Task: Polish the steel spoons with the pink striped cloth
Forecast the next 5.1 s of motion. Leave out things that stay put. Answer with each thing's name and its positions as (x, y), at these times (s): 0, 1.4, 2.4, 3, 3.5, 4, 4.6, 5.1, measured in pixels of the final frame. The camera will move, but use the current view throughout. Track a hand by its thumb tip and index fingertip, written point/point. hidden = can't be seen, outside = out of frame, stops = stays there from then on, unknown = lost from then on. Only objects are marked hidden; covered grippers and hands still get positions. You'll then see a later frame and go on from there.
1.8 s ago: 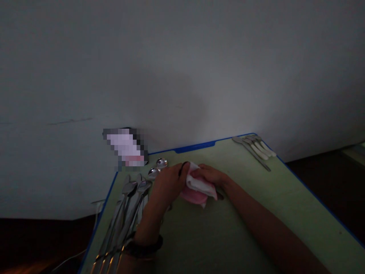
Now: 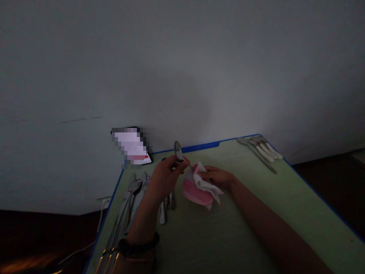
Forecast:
pink and white striped cloth: (201, 187) (209, 181) (198, 179) (195, 183) (196, 179) (198, 176) (237, 173) (215, 182)
round-bowled steel spoon: (189, 166) (192, 167) (193, 169) (186, 171) (190, 169) (188, 163) (208, 162) (207, 169)
left hand: (187, 163)/(188, 164) (180, 161)/(179, 144) (192, 163)/(186, 153) (179, 157)/(174, 151) (191, 165)/(185, 157) (184, 160)/(176, 150) (189, 170)/(181, 150) (200, 175)/(191, 151)
right hand: (198, 177)/(196, 179) (203, 177)/(200, 175) (195, 170)/(194, 174) (192, 175)/(193, 179) (192, 171)/(192, 174) (196, 169)/(197, 173) (224, 170)/(222, 169) (204, 177)/(203, 173)

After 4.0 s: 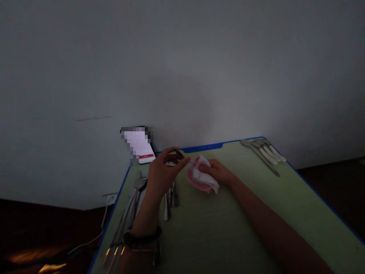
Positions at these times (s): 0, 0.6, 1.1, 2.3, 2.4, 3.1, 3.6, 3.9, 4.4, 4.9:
pink and white striped cloth: (202, 176) (240, 173) (219, 181) (224, 192) (225, 192) (222, 191) (218, 187) (217, 187) (219, 184) (217, 183)
round-bowled steel spoon: (192, 163) (213, 161) (212, 168) (208, 174) (209, 175) (207, 172) (201, 172) (203, 171) (206, 170) (200, 168)
left hand: (189, 159)/(181, 150) (195, 168)/(187, 149) (206, 173)/(197, 150) (204, 170)/(205, 171) (206, 171)/(209, 174) (210, 173)/(212, 177) (200, 169)/(205, 170) (201, 169)/(206, 171) (207, 171)/(209, 169) (202, 169)/(203, 165)
right hand: (200, 169)/(200, 173) (228, 169)/(226, 169) (210, 175)/(207, 172) (218, 184)/(218, 184) (219, 184)/(217, 184) (217, 182)/(213, 184) (216, 179)/(212, 182) (217, 183)/(212, 181) (216, 176)/(210, 178) (218, 179)/(211, 177)

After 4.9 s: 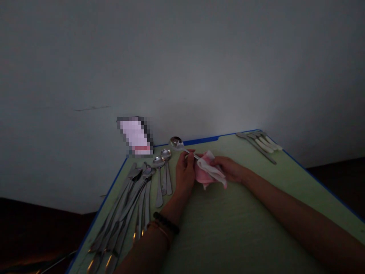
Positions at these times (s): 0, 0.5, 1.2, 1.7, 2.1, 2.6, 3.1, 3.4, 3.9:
pink and white striped cloth: (209, 170) (212, 150) (213, 152) (221, 146) (208, 153) (222, 146) (223, 147) (216, 148) (210, 157)
round-bowled steel spoon: (192, 155) (189, 157) (210, 159) (215, 163) (213, 156) (216, 162) (217, 163) (214, 161) (201, 147)
left hand: (193, 154)/(195, 152) (187, 153)/(192, 154) (212, 164)/(213, 173) (215, 169)/(216, 177) (212, 167)/(213, 177) (214, 173)/(212, 183) (216, 170)/(214, 184) (215, 166)/(214, 180) (199, 160)/(202, 171)
right hand: (210, 165)/(203, 164) (222, 145)/(218, 144) (222, 148)/(215, 149) (221, 145)/(222, 146) (212, 155)/(212, 156) (221, 147)/(222, 142) (225, 143)/(220, 149) (219, 147)/(216, 154) (212, 149)/(209, 152)

